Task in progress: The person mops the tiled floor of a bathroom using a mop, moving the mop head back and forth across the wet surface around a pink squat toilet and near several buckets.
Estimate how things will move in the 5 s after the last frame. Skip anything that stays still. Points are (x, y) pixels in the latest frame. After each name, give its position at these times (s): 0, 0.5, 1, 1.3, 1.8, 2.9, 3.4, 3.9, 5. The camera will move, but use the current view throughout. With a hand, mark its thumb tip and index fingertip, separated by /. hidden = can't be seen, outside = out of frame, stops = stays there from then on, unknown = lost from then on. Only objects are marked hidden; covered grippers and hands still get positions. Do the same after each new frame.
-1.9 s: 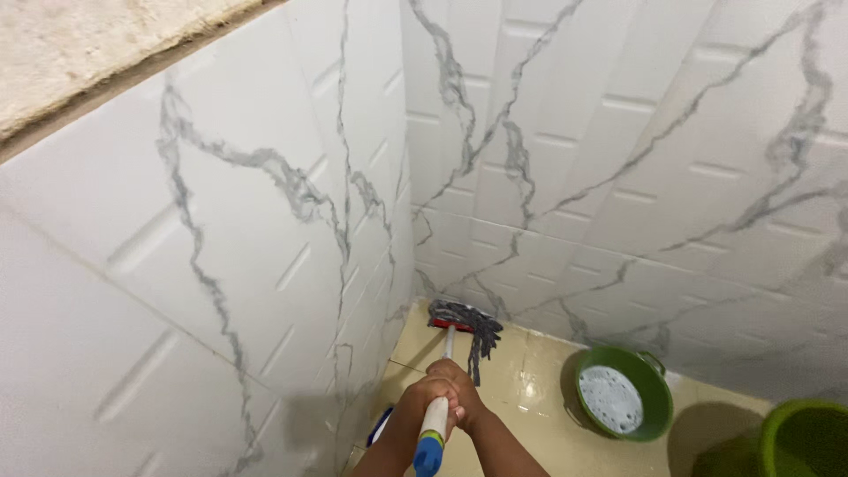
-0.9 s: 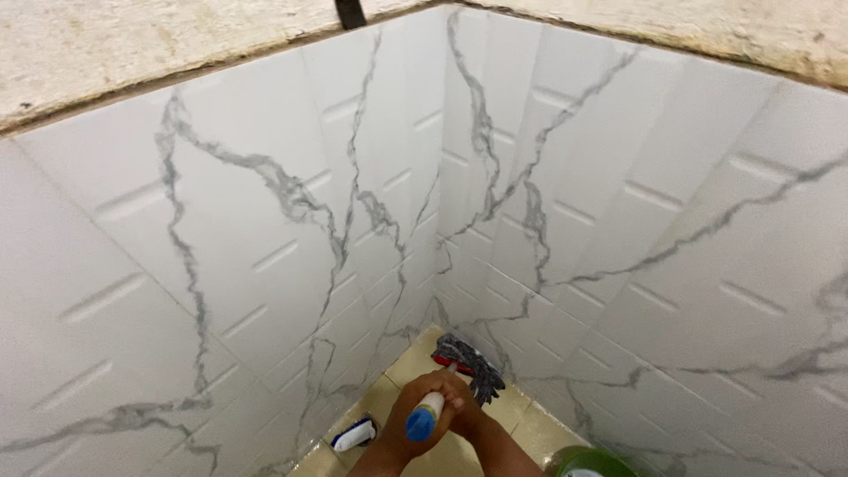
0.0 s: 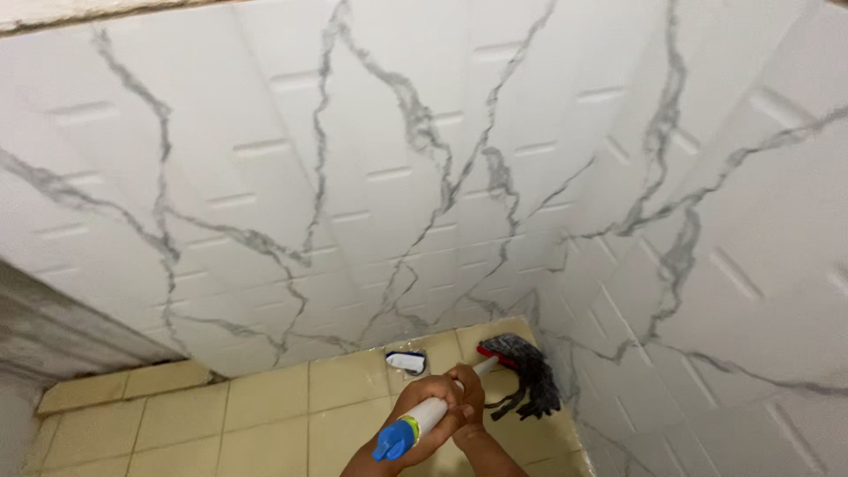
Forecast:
white-handled mop with red and gray head: (482, 367) (370, 368) (253, 408) (231, 426) outside outside outside outside (280, 465)
blue and white scrub brush: (405, 360) (377, 358) (314, 401) stops
left hand: (465, 411)/(450, 413) (357, 426)/(340, 422) (245, 476)/outside outside outside outside outside outside outside
right hand: (443, 382)/(451, 381) (341, 407)/(353, 395) (238, 445)/(249, 444) (219, 471)/(232, 468) outside outside outside outside (317, 469)/(313, 460)

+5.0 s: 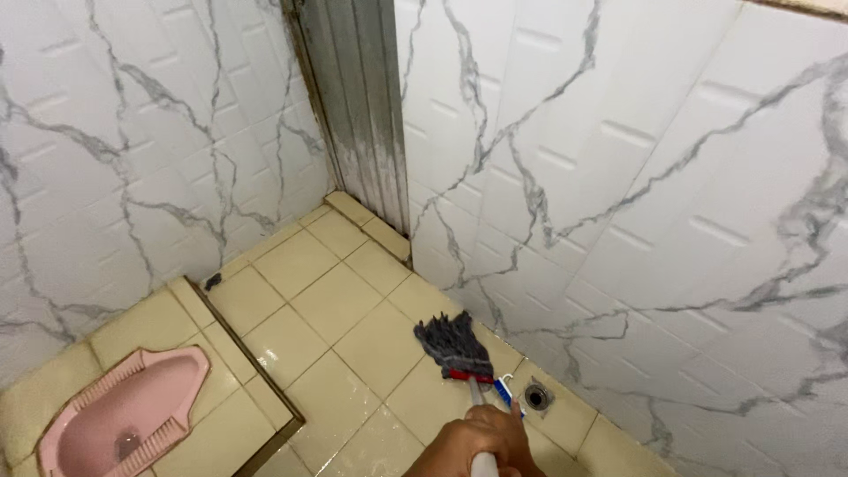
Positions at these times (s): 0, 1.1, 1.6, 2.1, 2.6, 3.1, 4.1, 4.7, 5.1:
white-handled mop with red and gray head: (477, 395) (467, 362) (463, 348) (441, 327) (478, 307) (450, 224) (494, 306) (503, 304) (472, 240)
left hand: (517, 471)/(499, 462) (484, 450)/(465, 447) (473, 416)/(461, 417) (472, 381)/(465, 375) (493, 278)/(485, 271) (483, 180)/(471, 188) (548, 282)/(540, 298) (535, 260)/(533, 275) (514, 196)/(511, 212)
right hand: (477, 426)/(476, 417) (451, 394)/(453, 401) (431, 385)/(442, 381) (450, 363)/(433, 356) (442, 311)/(439, 299) (428, 231)/(426, 221) (485, 350)/(489, 343) (467, 320)/(465, 323) (429, 228)/(420, 231)

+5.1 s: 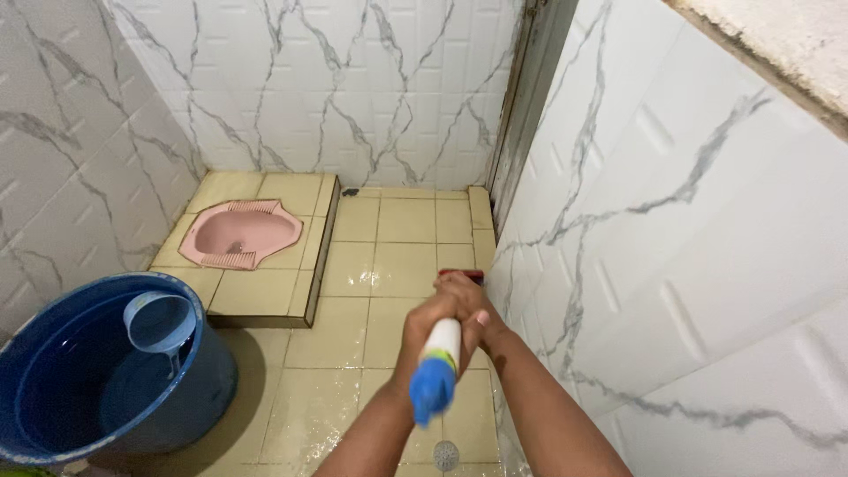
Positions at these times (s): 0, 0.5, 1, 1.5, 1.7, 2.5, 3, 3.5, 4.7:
white-handled mop with red and gray head: (447, 331) (459, 372) (462, 377) (459, 344) (457, 315) (448, 284) (448, 242) (465, 196) (419, 226)
left hand: (484, 317)/(467, 329) (500, 458)/(479, 461) (503, 446)/(487, 453) (492, 424)/(478, 428) (491, 376)/(479, 380) (473, 335)/(460, 339) (464, 280)/(452, 282) (482, 219)/(472, 220) (430, 259)/(418, 262)
right hand: (442, 293)/(436, 291) (445, 410)/(452, 411) (452, 415)/(451, 410) (446, 389)/(448, 396) (442, 357)/(443, 349) (457, 341)/(441, 329) (435, 286)/(442, 284) (450, 237)/(456, 236) (408, 265)/(413, 267)

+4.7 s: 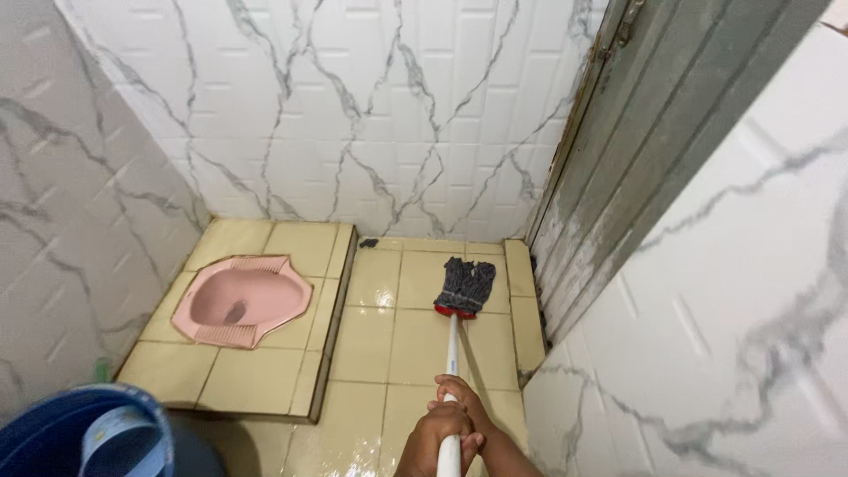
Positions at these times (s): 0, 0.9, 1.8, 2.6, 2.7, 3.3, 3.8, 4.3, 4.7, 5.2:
white-handled mop with red and gray head: (452, 358) (453, 311) (436, 268) (397, 383) (395, 382) (408, 264) (406, 247) (381, 297) (350, 354) (366, 343)
left hand: (478, 437)/(460, 443) (488, 368)/(473, 376) (458, 302)/(445, 307) (413, 463)/(394, 472) (413, 464)/(395, 475) (430, 307)/(413, 313) (427, 276)/(415, 281) (394, 353)/(376, 360) (353, 428)/(335, 432) (378, 418)/(359, 424)
right hand: (435, 398)/(441, 398) (438, 361)/(447, 356) (431, 287)/(424, 291) (396, 404)/(389, 406) (393, 410)/(389, 410) (400, 306)/(402, 306) (406, 275)/(401, 276) (379, 324)/(377, 328) (351, 374)/(347, 379) (362, 378)/(363, 375)

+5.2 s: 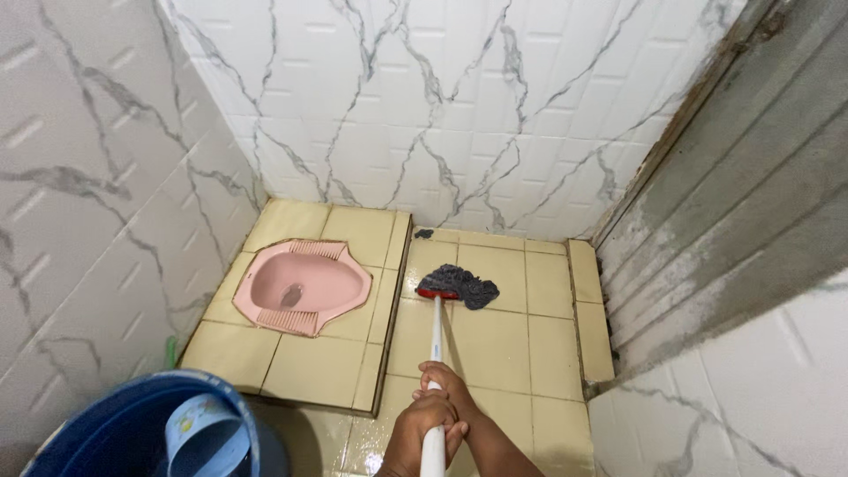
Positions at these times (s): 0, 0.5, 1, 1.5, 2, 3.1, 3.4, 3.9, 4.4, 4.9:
white-handled mop with red and gray head: (437, 343) (437, 255) (441, 256) (422, 337) (390, 406) outside outside (379, 284) (386, 248) (401, 293)
left hand: (462, 428)/(443, 432) (462, 304)/(447, 308) (457, 315)/(444, 319) (426, 420)/(407, 425) outside outside outside (385, 345)/(374, 346) (389, 296)/(386, 296) (405, 362)/(394, 364)
right hand: (424, 377)/(424, 373) (428, 288)/(428, 291) (434, 288)/(428, 290) (410, 363)/(408, 370) (375, 446)/(381, 443) outside outside (367, 328)/(372, 329) (382, 284)/(381, 279) (398, 329)/(399, 334)

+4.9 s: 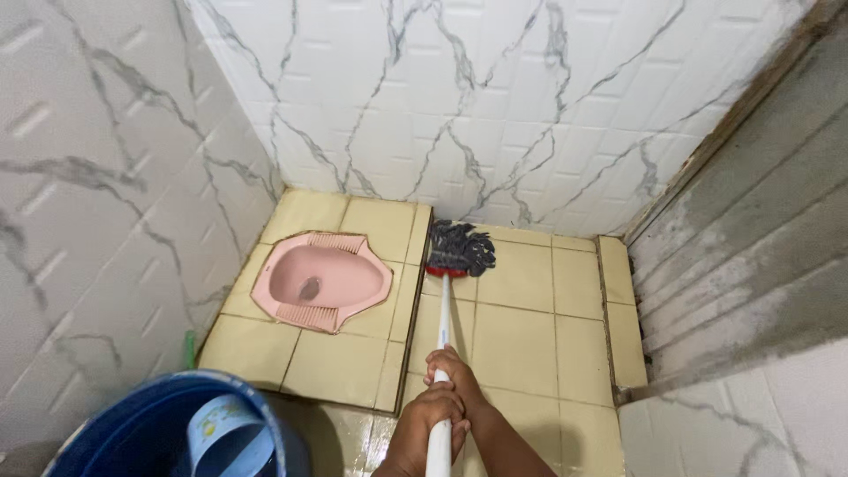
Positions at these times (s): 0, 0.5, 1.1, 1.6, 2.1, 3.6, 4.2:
white-handled mop with red and gray head: (444, 330) outside outside (446, 397) outside (548, 430) outside
left hand: (465, 421)/(455, 425) outside outside outside outside outside outside
right hand: (435, 364)/(437, 369) outside outside (434, 428)/(440, 439) outside (528, 462)/(530, 472) outside

